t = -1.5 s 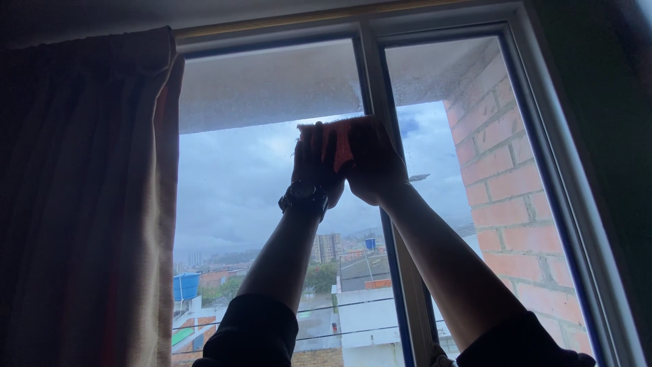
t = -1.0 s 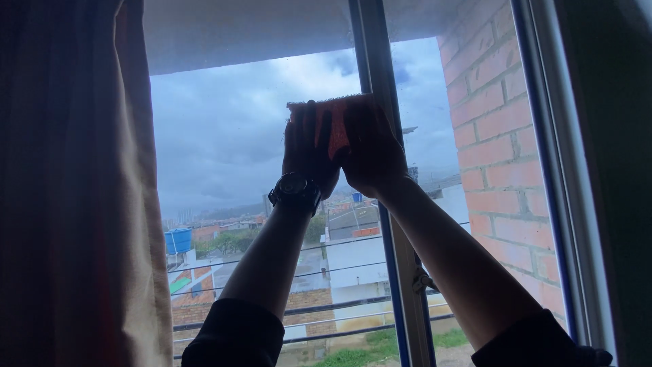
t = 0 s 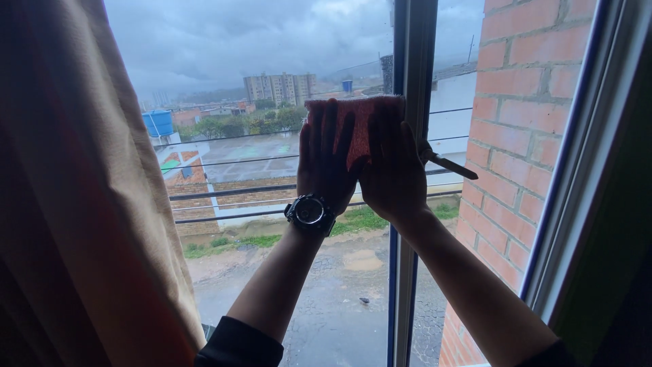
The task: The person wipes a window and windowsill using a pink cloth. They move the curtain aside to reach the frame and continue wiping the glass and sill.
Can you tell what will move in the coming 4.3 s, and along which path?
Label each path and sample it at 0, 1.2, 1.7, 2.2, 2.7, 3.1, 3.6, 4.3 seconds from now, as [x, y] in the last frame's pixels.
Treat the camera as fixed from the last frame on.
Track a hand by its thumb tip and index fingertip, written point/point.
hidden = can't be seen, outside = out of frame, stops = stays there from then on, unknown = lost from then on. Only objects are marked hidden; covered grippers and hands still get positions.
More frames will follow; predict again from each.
pink cloth: [356, 133] [340, 244] [328, 198] [318, 124] [303, 67] [291, 42] outside outside
left hand: [370, 158]/[350, 114] [346, 257]/[338, 233] [333, 211]/[322, 180] [325, 140]/[310, 101] [311, 86]/[295, 46] [297, 62]/[283, 33] [300, 13]/outside outside
right hand: [362, 161]/[370, 158] [345, 256]/[344, 231] [337, 214]/[333, 184] [326, 140]/[326, 100] [310, 83]/[309, 44] [297, 60]/[297, 23] [283, 5]/[286, 0] outside

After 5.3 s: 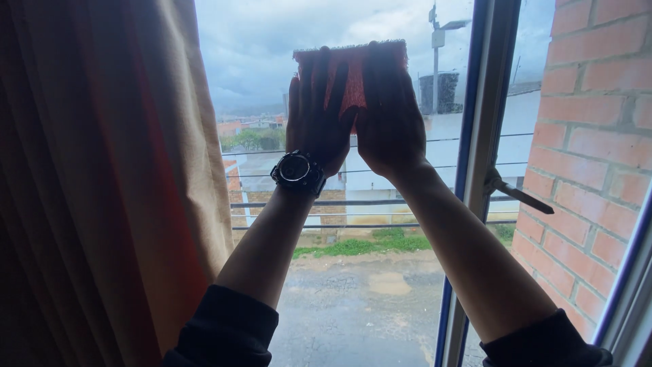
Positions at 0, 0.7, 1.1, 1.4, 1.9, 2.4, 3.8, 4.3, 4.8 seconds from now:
pink cloth: [351, 86] [352, 210] [344, 264] [352, 255] [341, 251] [345, 251] [347, 255] stops
left hand: [355, 104]/[342, 61] [357, 226]/[346, 194] [349, 278]/[339, 249] [355, 271]/[348, 243] [350, 269]/[338, 241] [352, 272]/[342, 242] [355, 273]/[342, 243] [356, 276]/[344, 246] [355, 284]/[346, 252]
right hand: [363, 104]/[367, 70] [359, 229]/[362, 197] [351, 279]/[353, 252] [358, 270]/[361, 242] [351, 270]/[344, 239] [351, 269]/[348, 237] [357, 275]/[348, 242] stops

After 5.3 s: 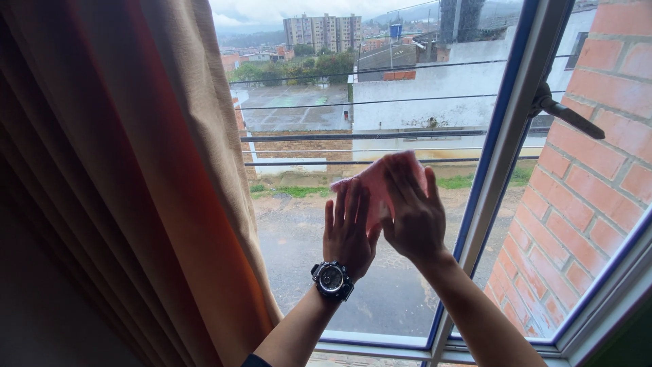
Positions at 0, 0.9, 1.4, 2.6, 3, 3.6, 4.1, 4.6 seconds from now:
pink cloth: [378, 187] [353, 205] [358, 195] outside outside outside outside outside
left hand: [378, 225]/[369, 191] [362, 242]/[340, 207] [366, 212]/[342, 185] [352, 30]/outside outside outside outside [301, 11]/outside
right hand: [378, 205]/[378, 173] [363, 220]/[357, 194] [364, 210]/[366, 180] [354, 18]/outside outside outside outside [311, 11]/outside

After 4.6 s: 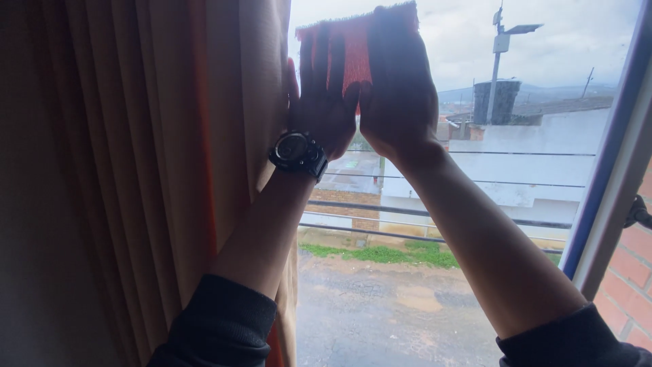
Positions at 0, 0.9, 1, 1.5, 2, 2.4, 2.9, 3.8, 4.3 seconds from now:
pink cloth: [358, 56] [353, 237] [353, 246] [357, 259] [361, 263] [362, 263] [351, 235] [354, 161] [351, 139]
tan curtain: [178, 173] [178, 173] [178, 173] [184, 240] [174, 244] [162, 241] [158, 212] [169, 144] [187, 112]
left hand: [356, 83]/[338, 40] [358, 254]/[339, 220] [356, 266]/[338, 232] [301, 260]/[307, 229] [252, 256]/[248, 218] [229, 250]/[234, 216] [230, 252]/[231, 216] [242, 218]/[249, 181] [270, 166]/[280, 124]
right hand: [366, 83]/[375, 39] [359, 251]/[364, 222] [358, 263]/[361, 237] [352, 269]/[352, 248] [336, 274]/[355, 249] [330, 278]/[344, 247] [310, 261]/[329, 223] [318, 179]/[329, 142] [315, 158]/[326, 120]

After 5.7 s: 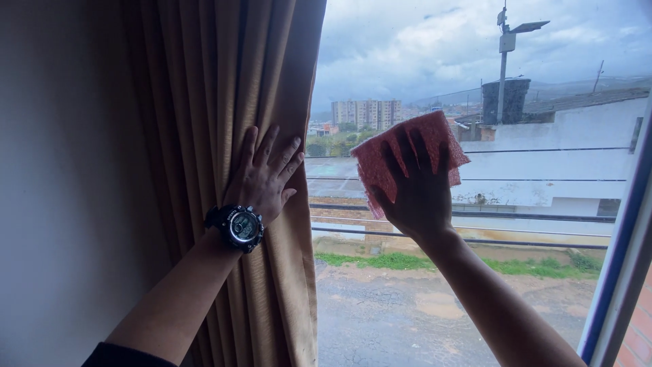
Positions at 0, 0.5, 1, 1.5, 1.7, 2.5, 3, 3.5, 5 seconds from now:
pink cloth: [409, 159] [363, 192] [394, 163] [372, 229] [383, 212] [358, 216] [335, 203] [339, 206] [313, 245]
tan curtain: [236, 173] [232, 190] [236, 202] [230, 213] [228, 214] [217, 215] [216, 219] [196, 220] [188, 231]
left hand: [297, 192]/[304, 156] [286, 206]/[303, 183] [287, 219]/[305, 198] [280, 236]/[297, 211] [277, 235]/[296, 214] [262, 239]/[271, 220] [239, 231]/[253, 206] [210, 232]/[218, 210] [209, 253]/[210, 216]
right hand: [369, 187]/[380, 148] [335, 221]/[337, 184] [354, 192]/[365, 153] [346, 256]/[346, 221] [353, 240]/[356, 205] [333, 245]/[332, 211] [312, 236]/[309, 201] [311, 238]/[312, 204] [297, 272]/[295, 241]

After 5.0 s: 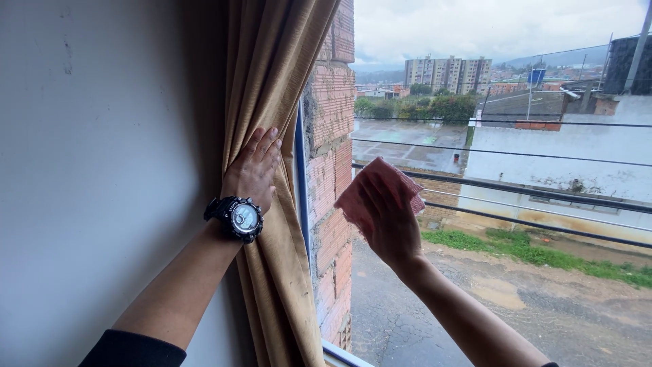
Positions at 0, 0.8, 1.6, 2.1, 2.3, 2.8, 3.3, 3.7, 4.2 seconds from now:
pink cloth: [379, 195] [350, 184] [347, 170] [340, 144] [328, 135] [318, 157] [328, 213] [351, 194] [378, 127]
tan curtain: [263, 163] [261, 158] [258, 166] [261, 168] [262, 165] [259, 165] [258, 165] [257, 164] [261, 149]
left hand: [279, 187]/[283, 152] [270, 180]/[283, 155] [270, 185]/[281, 157] [272, 185]/[282, 157] [272, 186]/[281, 158] [270, 181]/[279, 154] [269, 182]/[281, 155] [269, 175]/[273, 150] [278, 140]/[285, 105]
right hand: [360, 219]/[361, 188] [335, 208]/[331, 178] [332, 197]/[327, 165] [324, 175]/[320, 141] [312, 165]/[304, 129] [297, 183]/[293, 151] [317, 234]/[308, 209] [334, 222]/[324, 189] [353, 163]/[349, 121]

